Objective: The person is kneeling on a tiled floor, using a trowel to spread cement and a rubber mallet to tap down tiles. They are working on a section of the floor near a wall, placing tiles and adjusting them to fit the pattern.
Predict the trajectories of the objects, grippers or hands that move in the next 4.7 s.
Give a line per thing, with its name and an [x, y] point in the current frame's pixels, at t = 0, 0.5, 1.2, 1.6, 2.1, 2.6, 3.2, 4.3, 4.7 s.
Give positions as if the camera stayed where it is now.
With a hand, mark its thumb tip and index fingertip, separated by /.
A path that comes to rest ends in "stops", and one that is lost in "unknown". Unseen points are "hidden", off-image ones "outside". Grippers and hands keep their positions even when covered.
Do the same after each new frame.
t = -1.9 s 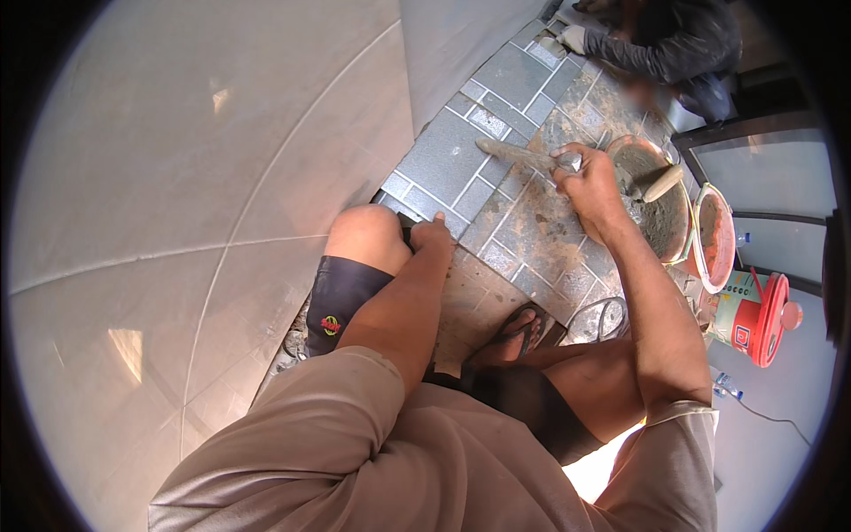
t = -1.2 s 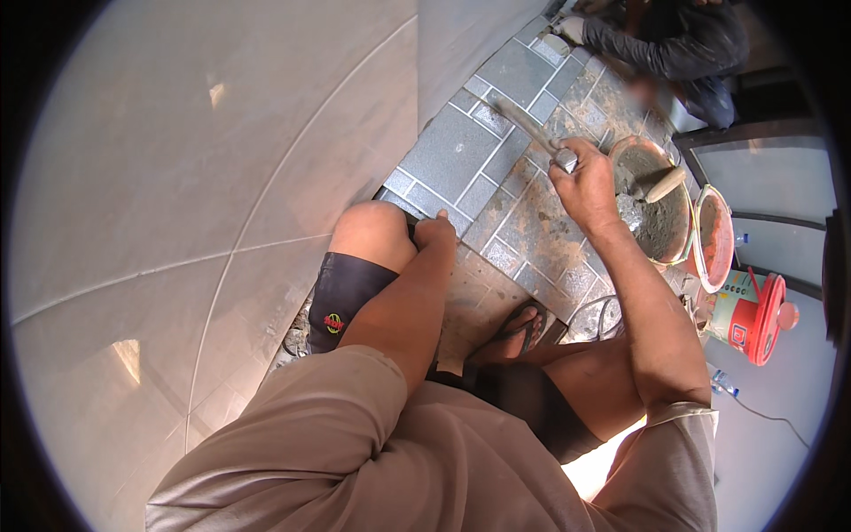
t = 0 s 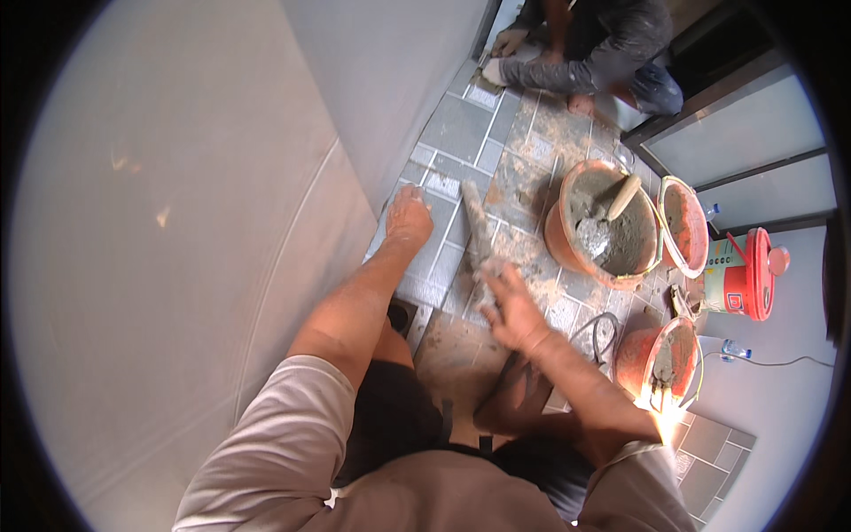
hammer with wooden handle: [479, 237] [458, 248] [451, 244] [453, 238] [466, 267] [509, 275] [519, 263] stops
left hand: [426, 207]/[416, 191] [433, 193]/[423, 168] [433, 190]/[420, 164] [431, 192]/[418, 166] [431, 201]/[421, 172] [444, 207]/[434, 181] [444, 213]/[426, 178] [468, 245]/[451, 256] [463, 228]/[449, 234]
right hand: [484, 305]/[480, 272] [448, 318]/[440, 291] [450, 319]/[436, 292] [449, 312]/[439, 292] [447, 341]/[442, 314] [478, 335]/[478, 314] [494, 299]/[506, 283] [501, 275]/[523, 272] [503, 276]/[526, 272]

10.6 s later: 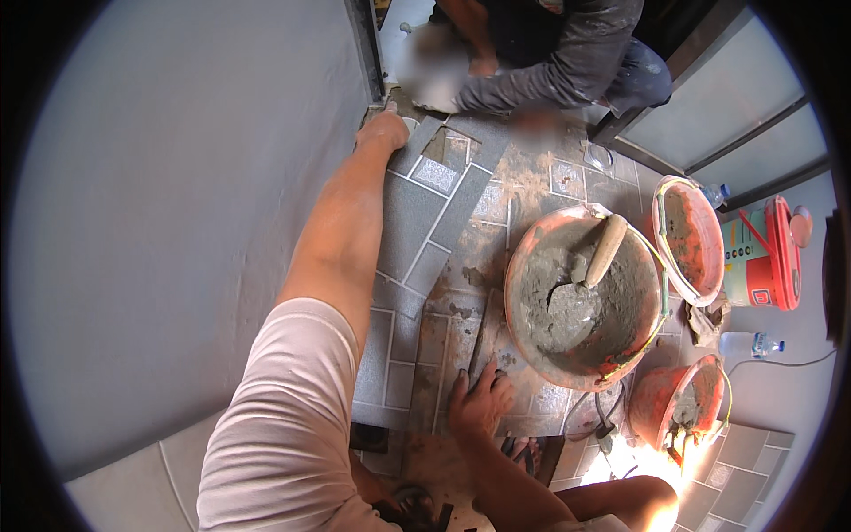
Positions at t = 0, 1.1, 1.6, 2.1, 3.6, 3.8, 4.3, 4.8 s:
hammer with wooden handle: [484, 351] [504, 349] [504, 346] [504, 344] [500, 349] [503, 340] [500, 347] [500, 346]
left hand: [411, 129]/[408, 103] [397, 412]/[399, 404] [408, 399]/[412, 391] [411, 395]/[415, 390] [402, 393]/[407, 387] [400, 393]/[405, 388] stops

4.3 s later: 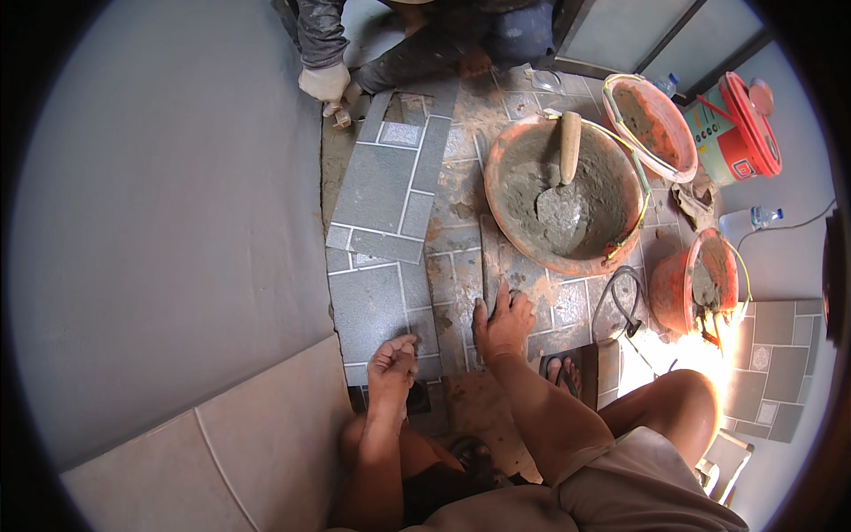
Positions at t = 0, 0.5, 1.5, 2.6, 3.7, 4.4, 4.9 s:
left hand: [409, 343]/[414, 339] [409, 343]/[414, 339] [415, 338]/[420, 334] [417, 335]/[420, 332] [412, 336]/[418, 331] [426, 349]/[432, 344] [405, 340]/[408, 333]

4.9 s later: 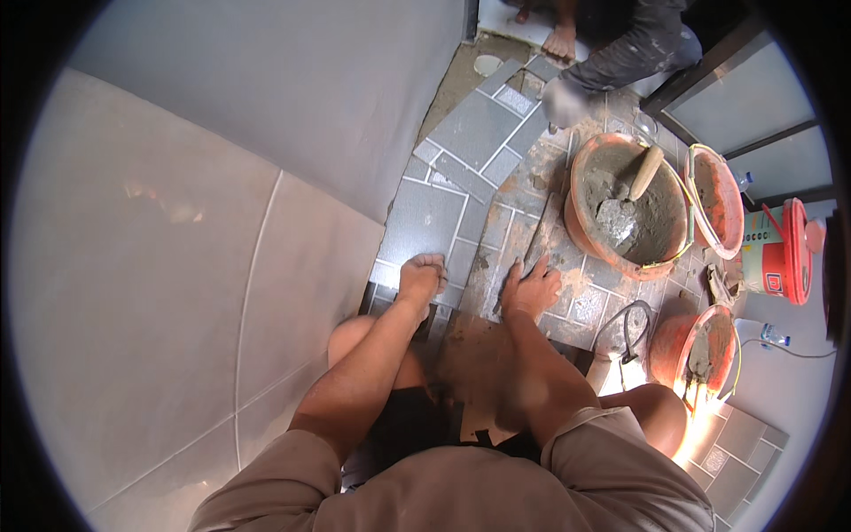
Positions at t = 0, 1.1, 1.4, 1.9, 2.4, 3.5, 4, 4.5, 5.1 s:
hammer with wooden handle: [539, 246] [545, 249] [546, 246] [545, 247] [545, 246] [542, 247] [495, 238] [483, 225] [480, 226]
left hand: [440, 264]/[444, 261] [459, 192]/[447, 180] [455, 190]/[443, 179] [453, 185]/[441, 175] [455, 183]/[442, 171] [460, 196]/[435, 164] [444, 192]/[433, 163] stops
right hand: [518, 265]/[547, 256] [520, 268]/[550, 260] [521, 268]/[550, 260] [521, 269]/[551, 261] [521, 269]/[551, 260] [520, 268]/[550, 260] [491, 268]/[506, 241] [480, 255]/[485, 226] [478, 253]/[488, 225]

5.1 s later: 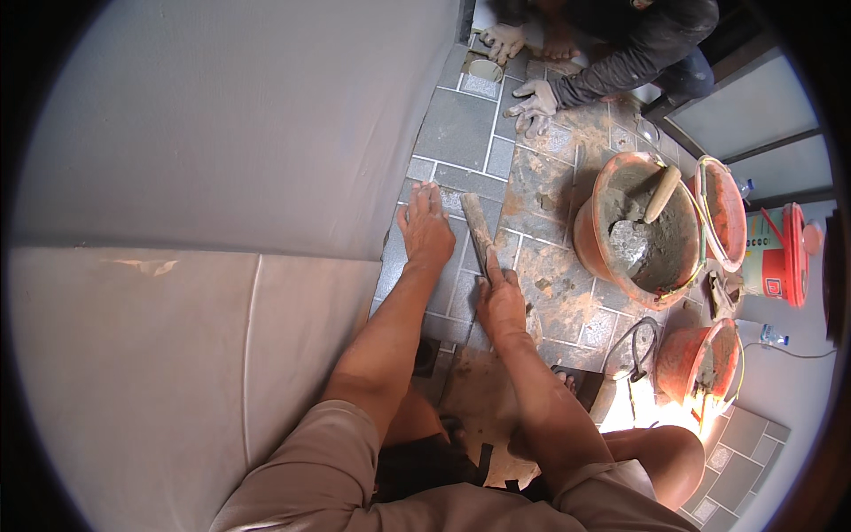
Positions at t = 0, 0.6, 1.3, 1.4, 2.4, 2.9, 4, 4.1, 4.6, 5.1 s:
hammer with wooden handle: [484, 253] [498, 244] [485, 255] [483, 260] [501, 343] [537, 370] [515, 250] [513, 261] [509, 278] [505, 285]
left hand: [442, 216]/[433, 185] [442, 219]/[433, 188] [443, 215]/[432, 183] [442, 216]/[431, 183] [471, 305]/[468, 302] [484, 326]/[503, 321] [453, 321]/[445, 332] stops
right hand: [483, 283]/[492, 251] [497, 283]/[507, 249] [486, 287]/[492, 257] [482, 292]/[489, 261] [496, 352]/[500, 347] [556, 407]/[555, 362] [549, 269]/[546, 242] [546, 277]/[538, 251] [554, 291]/[540, 272] [541, 318]/[521, 290]

